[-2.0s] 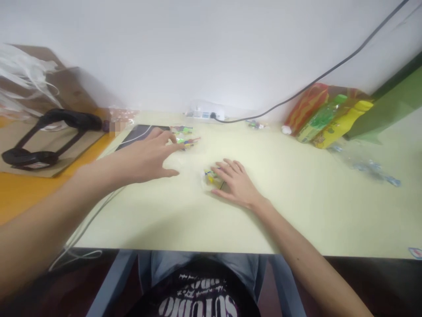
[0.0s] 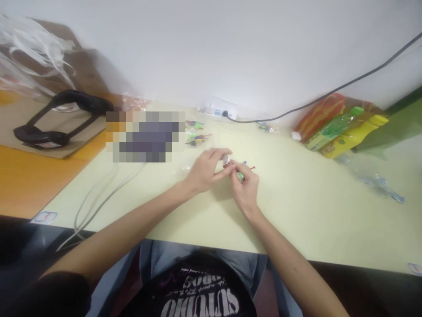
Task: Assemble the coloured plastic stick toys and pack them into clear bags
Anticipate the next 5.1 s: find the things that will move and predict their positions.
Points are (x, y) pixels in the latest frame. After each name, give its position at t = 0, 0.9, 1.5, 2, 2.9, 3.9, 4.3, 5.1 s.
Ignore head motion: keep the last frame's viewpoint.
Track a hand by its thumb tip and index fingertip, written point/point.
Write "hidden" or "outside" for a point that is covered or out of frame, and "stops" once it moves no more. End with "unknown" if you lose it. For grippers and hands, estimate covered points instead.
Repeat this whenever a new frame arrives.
white plastic stick: (228, 163) (221, 175) (224, 185) (219, 185) (219, 185) hidden hidden hidden
white plastic ring: (226, 159) (219, 176) (215, 185) (215, 185) (215, 186) hidden hidden hidden
yellow plastic stick: hidden (232, 180) (232, 180) (232, 180) (232, 180) (243, 175) (239, 172) (237, 178)
yellow plastic ring: hidden (234, 181) (234, 181) (234, 181) (234, 181) (240, 170) (238, 171) (231, 180)
blue plastic stick: (243, 164) (243, 164) (243, 164) (230, 169) (246, 170) (250, 169) stops
blue plastic ring: hidden (236, 168) (236, 168) (236, 168) hidden hidden hidden (251, 169)
black plastic stick: hidden (243, 182) (243, 182) (240, 184) (253, 183) hidden hidden hidden
left hand: (233, 167)/(232, 156) (221, 174)/(227, 173) (218, 189)/(221, 185) (219, 191)/(227, 182) (219, 190)/(220, 188) (240, 176)/(246, 168) (239, 175)/(238, 171) (231, 184)/(230, 181)
right hand: (231, 165)/(224, 164) (252, 167)/(253, 180) (229, 190)/(232, 202) (239, 176)/(236, 168) (249, 175)/(245, 176) (243, 167)/(237, 172) (239, 178)/(238, 182) (240, 185)/(241, 190)

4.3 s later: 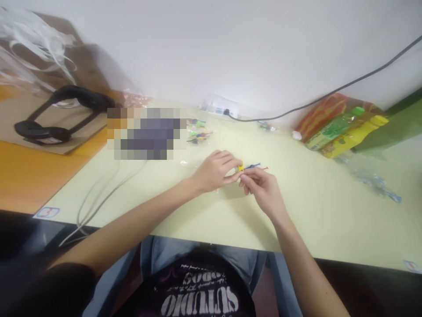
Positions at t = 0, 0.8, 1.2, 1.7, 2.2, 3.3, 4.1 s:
yellow plastic stick: (242, 169) (240, 176) (236, 184) stops
yellow plastic ring: (240, 168) (232, 178) (231, 177) (232, 179) (232, 179) hidden hidden
green plastic stick: hidden hidden (252, 174) (252, 174) (254, 174) (245, 177) (242, 180)
green plastic ring: (242, 174) (242, 174) (242, 174) (248, 174) (254, 174) (243, 176) (240, 178)
left hand: (241, 172)/(241, 169) (233, 182)/(232, 178) (234, 181)/(236, 174) (235, 182)/(240, 176) (234, 181)/(238, 176) (239, 185)/(247, 173) (244, 183)/(237, 180)
right hand: (241, 175)/(240, 179) (241, 183)/(242, 187) (263, 176)/(257, 171) (253, 183)/(250, 171) (257, 179)/(254, 181) (247, 177)/(252, 175) (248, 187)/(246, 193)

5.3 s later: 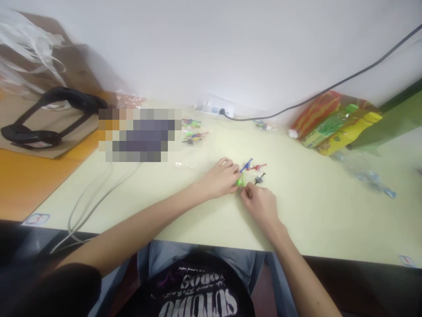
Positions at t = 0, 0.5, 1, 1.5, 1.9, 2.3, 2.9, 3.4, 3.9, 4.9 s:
green plastic stick: (241, 184) (245, 193) stops
blue plastic stick: (247, 166) (245, 167) (253, 163) (268, 153) (257, 153) (263, 157) (264, 164) (254, 177) (253, 174) (253, 174)
blue plastic ring: (248, 166) (247, 166) (255, 164) (262, 151) (257, 159) (259, 160) (251, 169) (245, 178) hidden hidden
black plastic stick: (260, 179) (260, 179) (260, 179) (260, 179) (260, 179) (260, 179) (260, 179) (260, 179) (260, 179) (289, 177)
black plastic ring: (258, 180) (258, 180) (258, 180) (258, 180) (258, 180) (258, 180) (258, 180) (258, 180) (258, 180) (275, 177)
left hand: (238, 186)/(236, 180) (236, 183)/(236, 175) (242, 181)/(247, 175) (258, 164)/(267, 154) (259, 163)/(260, 159) (259, 164)/(262, 160) (253, 173)/(252, 167) (245, 180)/(242, 180) (249, 174)/(249, 172) (280, 185)/(269, 177)
right hand: (245, 191)/(247, 197) (255, 168)/(251, 164) (257, 166)/(253, 166) (261, 155)/(267, 154) (261, 162)/(260, 162) (261, 167)/(259, 174) (266, 173)/(264, 178) (251, 182)/(253, 187) (270, 180)/(264, 175) (280, 184)/(276, 188)

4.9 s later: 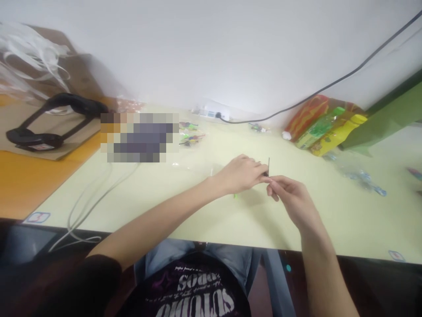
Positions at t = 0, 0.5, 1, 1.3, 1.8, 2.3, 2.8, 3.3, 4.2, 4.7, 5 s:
white plastic stick: hidden hidden (211, 176) (211, 176) (211, 176) (211, 176) (211, 176) (211, 176) (200, 184) (199, 163) (213, 153)
white plastic ring: hidden hidden (206, 183) (206, 183) (206, 183) (206, 183) (206, 183) (197, 179) (180, 172) (196, 143) (201, 148)
black plastic stick: (268, 169) (296, 171) (262, 186) (258, 185) stops
black plastic ring: (266, 174) (260, 177) (254, 183) (253, 187) stops
red plastic stick: (251, 165) (251, 165) (251, 165) (261, 161) (276, 156) (278, 171) (286, 180) (275, 178) (275, 185) stops
red plastic ring: (252, 165) (252, 165) (252, 165) (261, 162) (275, 156) (274, 175) (272, 182) (270, 188) stops
left hand: (271, 182)/(261, 176) (265, 181)/(255, 178) (258, 188)/(252, 181) (261, 182)/(255, 175) (264, 162)/(263, 157) (280, 181)/(270, 180) (273, 185)/(269, 184) (223, 178)/(225, 171) (175, 176)/(181, 175) (197, 149)/(199, 141) (202, 152)/(202, 142)
right hand: (270, 181)/(267, 185) (293, 184)/(291, 187) (266, 182)/(272, 195) (262, 165)/(257, 160) (273, 165)/(273, 169) (276, 186)/(274, 189) (289, 190)/(288, 196) (274, 180)/(272, 182) (202, 178)/(204, 185) (204, 166)/(206, 168) (218, 159)/(221, 158)

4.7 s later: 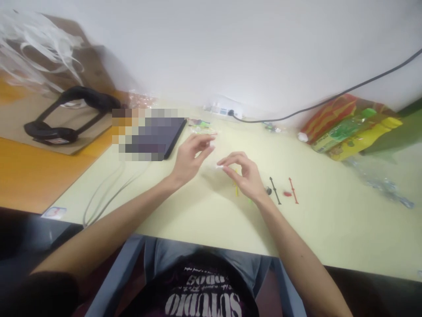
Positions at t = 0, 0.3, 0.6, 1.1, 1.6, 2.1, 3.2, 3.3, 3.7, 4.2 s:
white plastic stick: (218, 165) (233, 155) (236, 158) (231, 164) (226, 163) (229, 169) (225, 180) (226, 182) (224, 187) (225, 181)
white plastic ring: (213, 143) (217, 148) (225, 160) (227, 163) (225, 160) (225, 166) (227, 175) (227, 177) (227, 182) (225, 176)
left hand: (214, 149)/(216, 141) (220, 153)/(219, 142) (226, 166)/(224, 157) (229, 169)/(226, 161) (227, 166)/(224, 159) (230, 173)/(230, 166) (228, 179)/(228, 174) (227, 180)/(228, 175) (226, 185)/(228, 179) (225, 178)/(226, 172)
right hand: (222, 168)/(223, 170) (238, 161)/(239, 160) (235, 163)/(237, 161) (235, 163)/(233, 165) (229, 168)/(224, 169) (230, 174)/(233, 170) (228, 180)/(235, 174) (227, 181)/(234, 173) (225, 181)/(232, 177) (227, 174)/(231, 164)

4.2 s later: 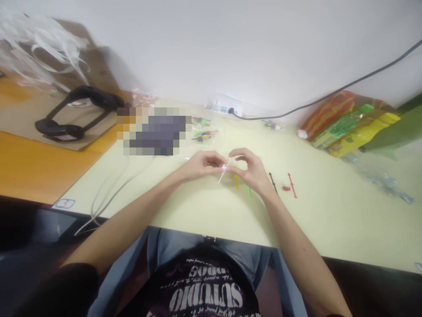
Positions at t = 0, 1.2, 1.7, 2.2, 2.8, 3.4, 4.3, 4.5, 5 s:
white plastic stick: (224, 172) (210, 174) (213, 177) (218, 180) stops
white plastic ring: (224, 167) (212, 170) (215, 172) (218, 175) (218, 175) (218, 175) (218, 175) (218, 175) hidden
yellow plastic stick: (237, 181) (237, 181) (237, 181) (237, 181) (237, 181) (237, 181) (238, 166) (233, 166) (230, 163)
yellow plastic ring: (235, 177) (235, 177) (234, 175) (234, 173) (226, 172) (220, 162) (224, 158) (227, 161) (230, 163)
left hand: (225, 172)/(226, 166) (210, 174)/(217, 173) (217, 175)/(222, 174) (223, 180)/(228, 179) (226, 177)/(230, 171) (221, 166)/(228, 161) (223, 164)/(227, 156) (226, 167)/(229, 158) (228, 169)/(230, 162)
right hand: (226, 167)/(230, 158) (233, 163)/(232, 167) (229, 176)/(231, 175) (231, 174)/(232, 176) (227, 170)/(232, 169) (235, 175)/(237, 178) (239, 161)/(236, 161) (234, 161)/(234, 160) (232, 164)/(232, 163)

